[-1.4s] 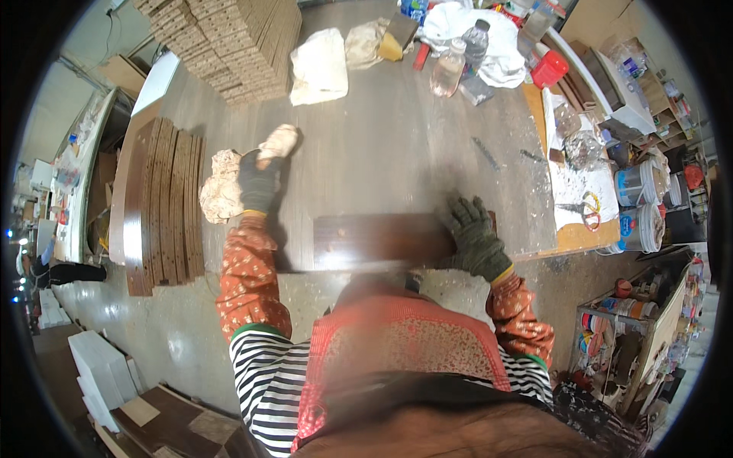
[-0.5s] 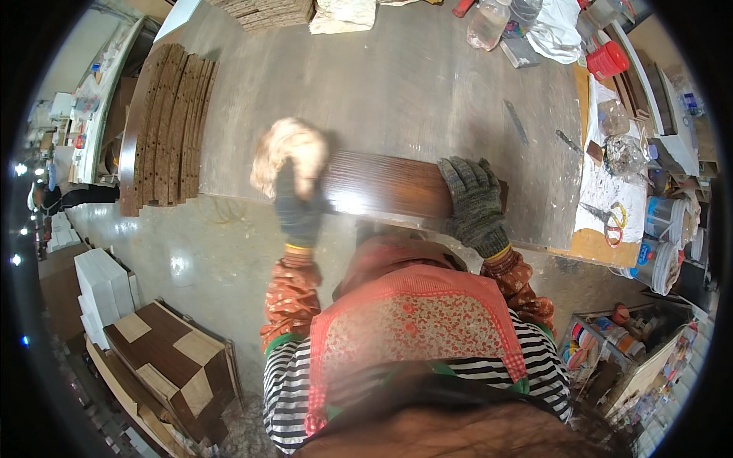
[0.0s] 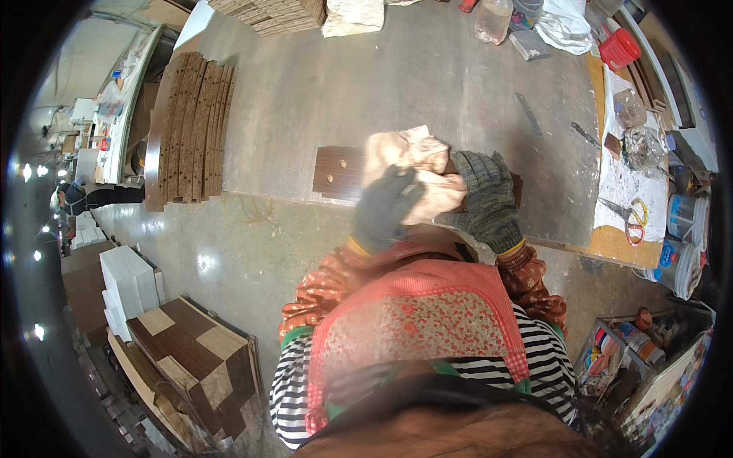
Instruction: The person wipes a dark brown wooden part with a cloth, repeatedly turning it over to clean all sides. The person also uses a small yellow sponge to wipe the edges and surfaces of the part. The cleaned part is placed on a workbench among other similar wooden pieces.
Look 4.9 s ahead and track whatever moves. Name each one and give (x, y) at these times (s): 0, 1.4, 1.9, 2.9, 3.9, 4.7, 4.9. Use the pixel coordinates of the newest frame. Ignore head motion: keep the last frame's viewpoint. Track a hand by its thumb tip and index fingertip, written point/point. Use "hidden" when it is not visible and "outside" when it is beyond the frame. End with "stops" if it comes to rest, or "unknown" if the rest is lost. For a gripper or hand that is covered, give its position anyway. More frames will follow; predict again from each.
stained peach cloth: (412, 172) (559, 203) (533, 170) (553, 164) (509, 165) stops
dark brown wooden board: (407, 177) (436, 181) stops
left hand: (400, 201)/(404, 182) (382, 205)/(376, 151) (371, 207)/(369, 160) (360, 206)/(370, 163) stops
right hand: (438, 216)/(455, 153) (541, 194)/(558, 177) (482, 176)/(494, 155) (536, 166)/(564, 142) (508, 178)/(514, 149) (493, 177)/(494, 140) (494, 173)/(499, 141)

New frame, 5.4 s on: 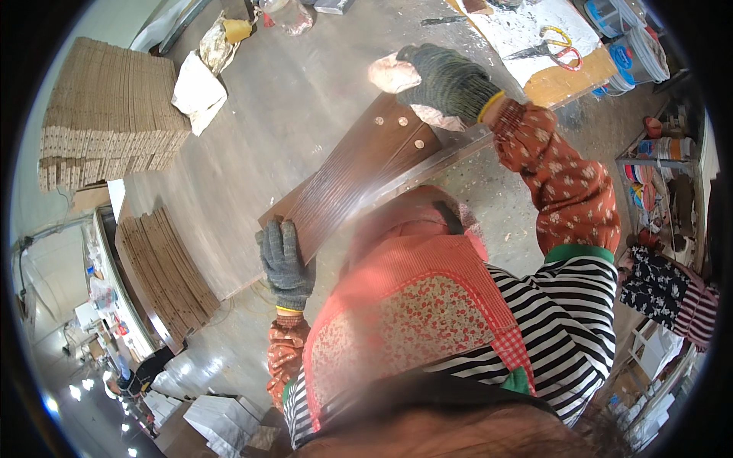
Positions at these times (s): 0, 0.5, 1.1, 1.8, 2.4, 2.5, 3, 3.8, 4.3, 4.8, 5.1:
stained peach cloth: (412, 86) (313, 149) (416, 27) outside (291, 102) (292, 104) (294, 117) (350, 58) (345, 65) stops
dark brown wooden board: (341, 177) (340, 157) (297, 163) (287, 131) stops
small clear bottle with white cap: (286, 14) (286, 14) (286, 14) (286, 14) (286, 14) (286, 14) (286, 14) (286, 14) (278, 25) (289, 51) (279, 48)
left hand: (311, 247)/(289, 221) (326, 243)/(293, 211) (309, 237)/(270, 214) (281, 246)/(238, 241) (268, 130)/(262, 116) (276, 128)/(267, 115) (302, 139)/(272, 114) (276, 49)/(244, 36) (297, 29)/(270, 17) (308, 66)/(297, 47) (303, 55)/(304, 33)
right hand: (400, 93)/(395, 58) (314, 191)/(295, 177) outside outside (309, 77)/(292, 57) (314, 85)/(296, 65) (296, 127)/(292, 75) (353, 59)/(349, 54) (347, 73)/(345, 61) (339, 67)/(344, 60) (343, 74)/(340, 58)

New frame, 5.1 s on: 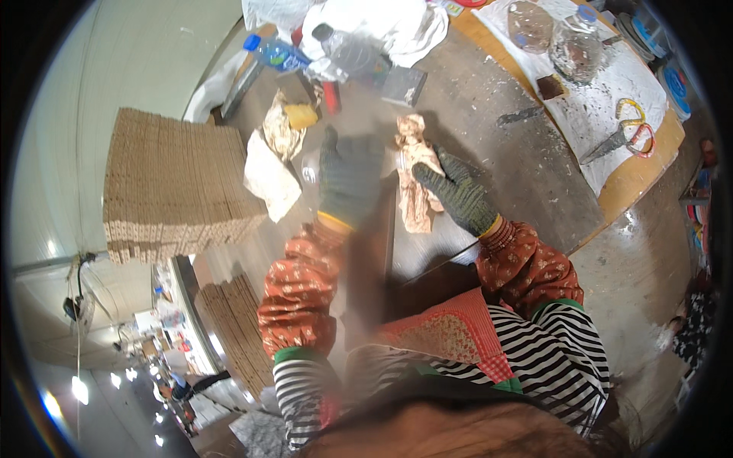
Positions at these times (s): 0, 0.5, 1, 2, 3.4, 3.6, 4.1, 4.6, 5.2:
stained peach cloth: (417, 172) (435, 152) (476, 138) (577, 248) (382, 327) (416, 300) (400, 313) (418, 284) (509, 250)
dark brown wooden board: (366, 258) (366, 258) (366, 258) (429, 293) (426, 282) (422, 288) (424, 281) (429, 285) (417, 287)
small clear bottle with white cap: (349, 164) (357, 127) (356, 133) stops
left hand: (375, 163)/(373, 138) (388, 137)/(362, 109) (389, 204)/(351, 168) (423, 313)/(424, 274) (366, 297)/(373, 279) (363, 301)/(372, 284) (366, 297)/(374, 278) (369, 300)/(375, 282) (376, 299)/(380, 281)
right hand: (418, 183)/(414, 162) (445, 152)/(438, 136) (489, 139)/(486, 118) (583, 262)/(597, 224) (374, 331)/(376, 313) (407, 317)/(409, 299) (394, 322)/(390, 310) (421, 276)/(421, 262) (476, 244)/(490, 229)

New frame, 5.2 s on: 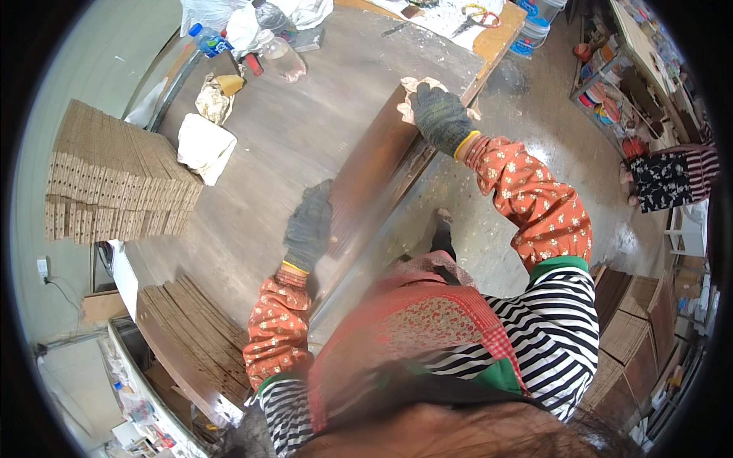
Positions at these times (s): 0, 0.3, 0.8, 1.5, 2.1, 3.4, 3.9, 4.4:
stained peach cloth: (426, 101) (389, 134) (402, 147) (454, 82) (411, 98) (411, 108) (416, 131) (436, 90)
left hand: (333, 217)/(329, 189) (333, 211)/(333, 187) (339, 211)/(336, 184) (328, 210)/(323, 185) (405, 163)/(368, 128) (402, 168)/(365, 131) (405, 168)/(365, 132) (403, 161)/(366, 132)
right hand: (399, 110)/(403, 92) (385, 140)/(388, 122) (403, 154)/(398, 130) (442, 84)/(436, 69) (404, 101)/(392, 98) (419, 119)/(404, 108) (430, 138)/(404, 128) (452, 103)/(424, 91)

